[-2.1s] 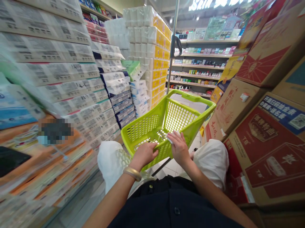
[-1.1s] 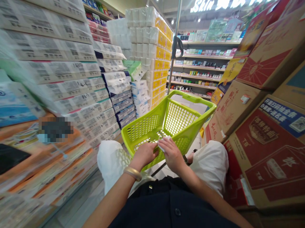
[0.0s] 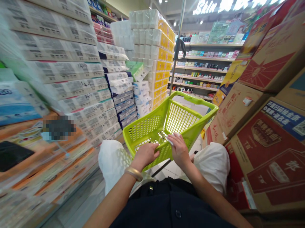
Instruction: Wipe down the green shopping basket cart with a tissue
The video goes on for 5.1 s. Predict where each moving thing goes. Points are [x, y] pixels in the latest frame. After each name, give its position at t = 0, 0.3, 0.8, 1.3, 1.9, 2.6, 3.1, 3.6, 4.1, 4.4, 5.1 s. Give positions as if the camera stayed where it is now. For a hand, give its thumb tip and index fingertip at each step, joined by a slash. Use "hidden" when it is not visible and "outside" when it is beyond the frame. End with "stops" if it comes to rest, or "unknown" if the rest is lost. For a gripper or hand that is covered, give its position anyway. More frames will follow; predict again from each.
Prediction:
white tissue: [173, 137] [176, 136] [169, 139] [164, 143] [173, 137] [175, 136] [171, 138] [164, 141] [166, 140] [167, 140] [184, 132]
left hand: [158, 152]/[158, 150] [158, 151]/[157, 151] [158, 152]/[157, 151] [158, 152]/[157, 150] [158, 151]/[157, 151] [158, 152]/[157, 150] [158, 152]/[157, 151] [157, 152]/[156, 151] [157, 152]/[156, 151] [155, 152]/[154, 152] [164, 148]/[161, 144]
right hand: [172, 145]/[164, 139] [174, 143]/[166, 137] [171, 145]/[163, 139] [170, 147]/[161, 141] [174, 144]/[166, 138] [174, 144]/[166, 138] [171, 145]/[163, 139] [169, 145]/[161, 140] [169, 145]/[161, 141] [170, 145]/[161, 140] [182, 137]/[175, 132]

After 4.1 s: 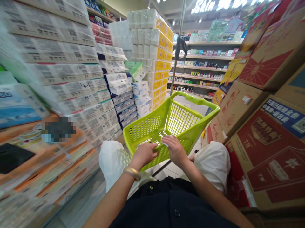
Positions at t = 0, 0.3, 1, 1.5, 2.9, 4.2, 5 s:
green shopping basket cart: [167, 130] [168, 131] [170, 130] [169, 128] [171, 119] [159, 114] [162, 119]
white tissue: [166, 140] [166, 140] [183, 132] [184, 128] [190, 118] [173, 116] [178, 117]
left hand: [157, 152]/[156, 151] [155, 152]/[153, 152] [164, 147]/[161, 144] [166, 143]/[162, 142] [163, 134]/[160, 135] [155, 128]/[154, 129] [158, 133]/[156, 134]
right hand: [169, 144]/[160, 141] [169, 144]/[161, 140] [181, 137]/[174, 131] [183, 132]/[176, 128] [187, 124]/[181, 118] [175, 119]/[170, 115] [178, 121]/[173, 118]

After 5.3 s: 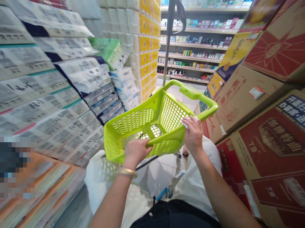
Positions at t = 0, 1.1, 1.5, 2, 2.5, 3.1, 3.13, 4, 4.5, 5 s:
green shopping basket cart: [156, 125] [159, 132] stops
white tissue: [189, 121] [170, 139] [165, 143] [160, 144] [165, 143] [181, 135] [184, 133] [176, 137] [177, 137] [169, 140]
left hand: [151, 146]/[147, 145] [150, 156]/[146, 152] [151, 155]/[146, 152] [150, 155]/[147, 151] [150, 155]/[147, 151] [151, 155]/[147, 152] [151, 155]/[147, 152] [151, 154]/[147, 151] [155, 154]/[147, 152] [152, 150]/[147, 152]
right hand: [185, 128]/[177, 122] [174, 143]/[165, 139] [169, 146]/[160, 143] [165, 149]/[155, 146] [169, 148]/[159, 144] [178, 142]/[169, 135] [181, 141]/[172, 133] [173, 144]/[165, 138] [174, 145]/[166, 138] [169, 147]/[160, 142]

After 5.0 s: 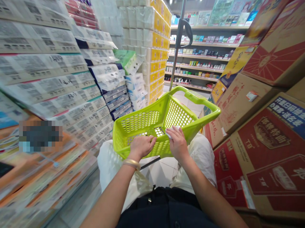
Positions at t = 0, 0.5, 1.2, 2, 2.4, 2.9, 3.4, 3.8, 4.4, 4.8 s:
green shopping basket cart: [163, 125] [163, 126] [159, 129] [155, 129] [156, 128] [155, 128] stops
white tissue: [172, 131] [168, 133] [194, 124] [188, 125] [183, 125] [192, 124] [200, 119] [194, 122] [199, 120] [200, 119]
left hand: [156, 138]/[152, 142] [157, 139]/[151, 143] [149, 136]/[147, 134] [176, 141]/[175, 131] [177, 142]/[176, 130] [175, 142]/[175, 129] stops
right hand: [171, 137]/[164, 132] [172, 136]/[164, 132] [191, 129]/[185, 123] [189, 130]/[181, 125] [185, 130]/[177, 125] [192, 129]/[185, 122] [198, 125]/[192, 118] [194, 127]/[188, 120] [195, 126]/[190, 119] [195, 125]/[190, 119]

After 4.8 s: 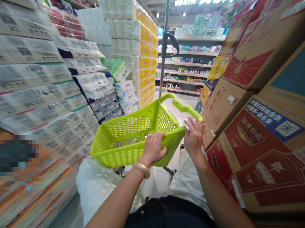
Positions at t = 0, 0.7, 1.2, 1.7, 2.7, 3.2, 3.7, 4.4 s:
white tissue: [188, 124] [182, 126] [184, 124] [176, 128] [173, 130] [183, 124] stops
left hand: [165, 147]/[165, 135] [165, 147]/[165, 135] [164, 146]/[165, 135] [164, 146]/[165, 135] [165, 146]/[165, 134] [165, 146]/[165, 134] [166, 145]/[166, 134] [162, 140]/[162, 133]
right hand: [184, 130]/[179, 124] [181, 132]/[175, 126] [180, 131]/[175, 124] [177, 134]/[169, 128] [176, 133]/[168, 129] [181, 129]/[176, 124] [181, 129]/[176, 125] [185, 126]/[179, 123]

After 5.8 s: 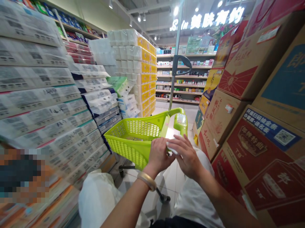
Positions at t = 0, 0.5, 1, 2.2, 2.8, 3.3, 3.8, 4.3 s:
white tissue: [172, 147] [176, 145] [184, 137] [178, 145] [182, 139] [180, 139] [173, 147] [173, 147]
right hand: [177, 148]/[169, 145] [179, 147]/[171, 143] [182, 141]/[176, 139] [179, 147]/[173, 144] [181, 142]/[175, 141] [178, 143]/[172, 141] [177, 148]/[171, 147] [176, 148]/[170, 147]

